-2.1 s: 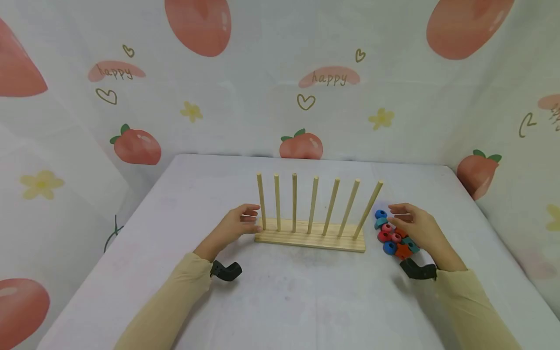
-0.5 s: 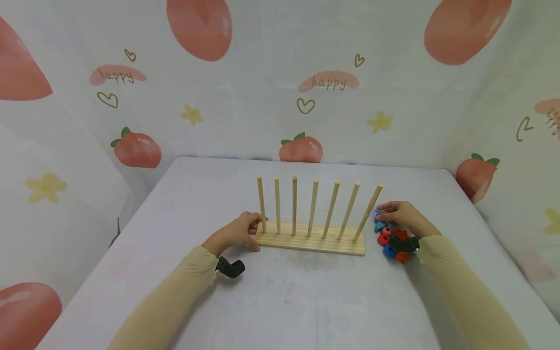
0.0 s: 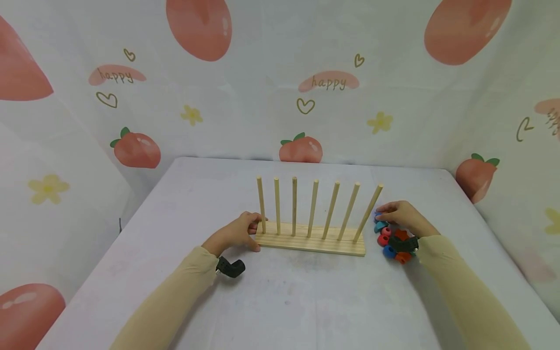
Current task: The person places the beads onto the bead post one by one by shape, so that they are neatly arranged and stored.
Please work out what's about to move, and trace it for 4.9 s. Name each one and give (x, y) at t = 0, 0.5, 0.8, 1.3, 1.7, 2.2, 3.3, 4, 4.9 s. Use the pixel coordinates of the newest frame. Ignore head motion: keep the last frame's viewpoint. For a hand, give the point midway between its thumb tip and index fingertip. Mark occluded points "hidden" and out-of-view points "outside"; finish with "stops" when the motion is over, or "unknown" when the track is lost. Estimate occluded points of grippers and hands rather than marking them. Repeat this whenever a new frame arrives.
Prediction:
blue dome-shaped bead: (378, 217) (386, 179) (389, 148) (349, 140) (313, 160) (297, 172) (295, 183) (294, 210) (293, 229)
right hand: (375, 216) (383, 172) (385, 146) (344, 139) (308, 160) (290, 172) (290, 182) (289, 210) (292, 227)

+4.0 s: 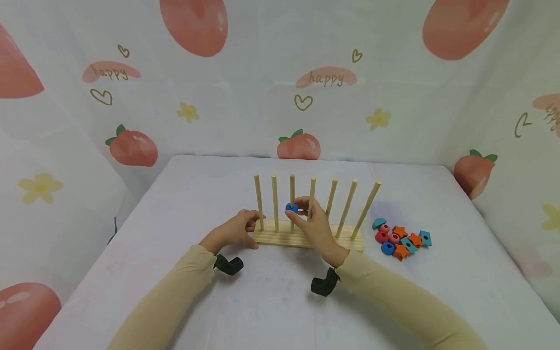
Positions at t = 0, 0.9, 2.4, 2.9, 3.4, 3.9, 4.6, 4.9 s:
blue dome-shaped bead: (291, 208) (291, 227) stops
right hand: (287, 208) (289, 225) (299, 227) (323, 243) (382, 225) (385, 227) (380, 240) (379, 240)

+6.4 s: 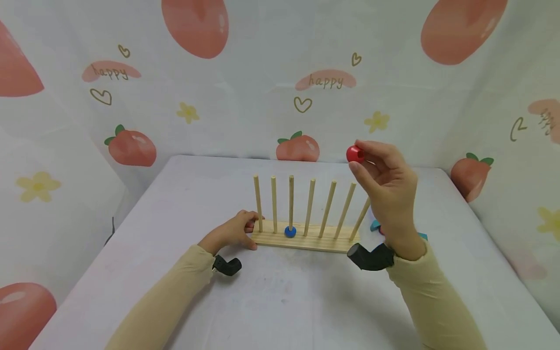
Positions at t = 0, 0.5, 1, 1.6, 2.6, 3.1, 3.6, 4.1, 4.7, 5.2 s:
red dome-shaped bead: (354, 155) (307, 163) (296, 171) (291, 176) (292, 180) (291, 187) (291, 212) (291, 227) stops
right hand: (353, 155) (305, 162) (291, 170) (286, 175) (288, 179) (286, 186) (287, 212) (288, 226) stops

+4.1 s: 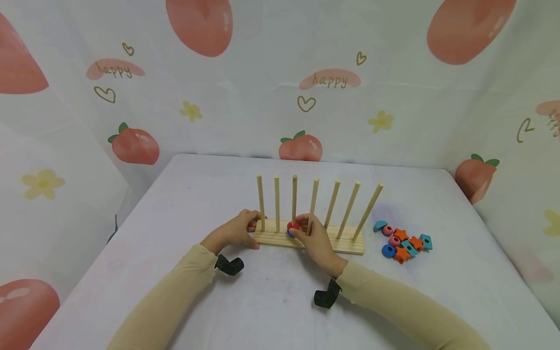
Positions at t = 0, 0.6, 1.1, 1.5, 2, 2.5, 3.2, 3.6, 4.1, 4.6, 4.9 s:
blue dome-shaped bead: (388, 251) (388, 251) (388, 251) (388, 251) (388, 251) (388, 251) (388, 251) (389, 251) (389, 248) (392, 215) (401, 188)
right hand: (290, 226) (289, 227) (289, 227) (300, 231) (326, 242) (387, 233) (389, 248) (388, 253) (387, 251) (390, 216) (399, 191)

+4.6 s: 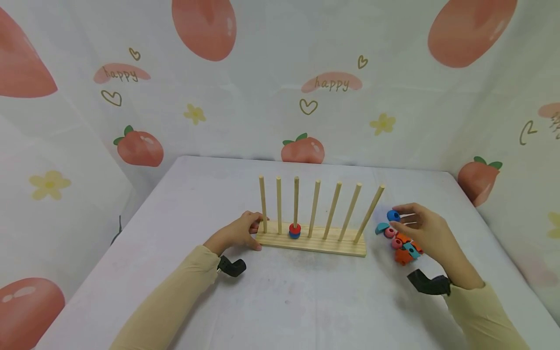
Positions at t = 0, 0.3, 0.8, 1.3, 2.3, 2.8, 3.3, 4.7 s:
blue dome-shaped bead: (393, 216) (401, 190) (373, 164) (327, 158) (298, 176) (297, 179) (297, 193) (295, 226)
right hand: (392, 218) (400, 192) (371, 165) (324, 159) (293, 175) (293, 177) (292, 193) (291, 226)

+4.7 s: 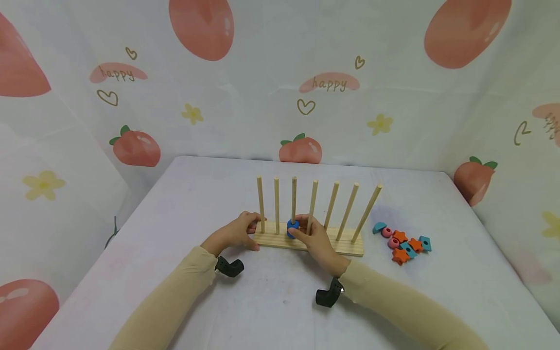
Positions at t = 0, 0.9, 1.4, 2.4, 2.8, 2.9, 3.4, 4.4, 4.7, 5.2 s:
pink round bead: (387, 232) (387, 232) (387, 232) (387, 232) (387, 232) (387, 232) (387, 232) (391, 220) (397, 190) (374, 174)
right hand: (289, 226) (289, 226) (294, 224) (356, 227) (401, 206) (405, 203) (394, 214) (390, 221) (394, 190) (373, 175)

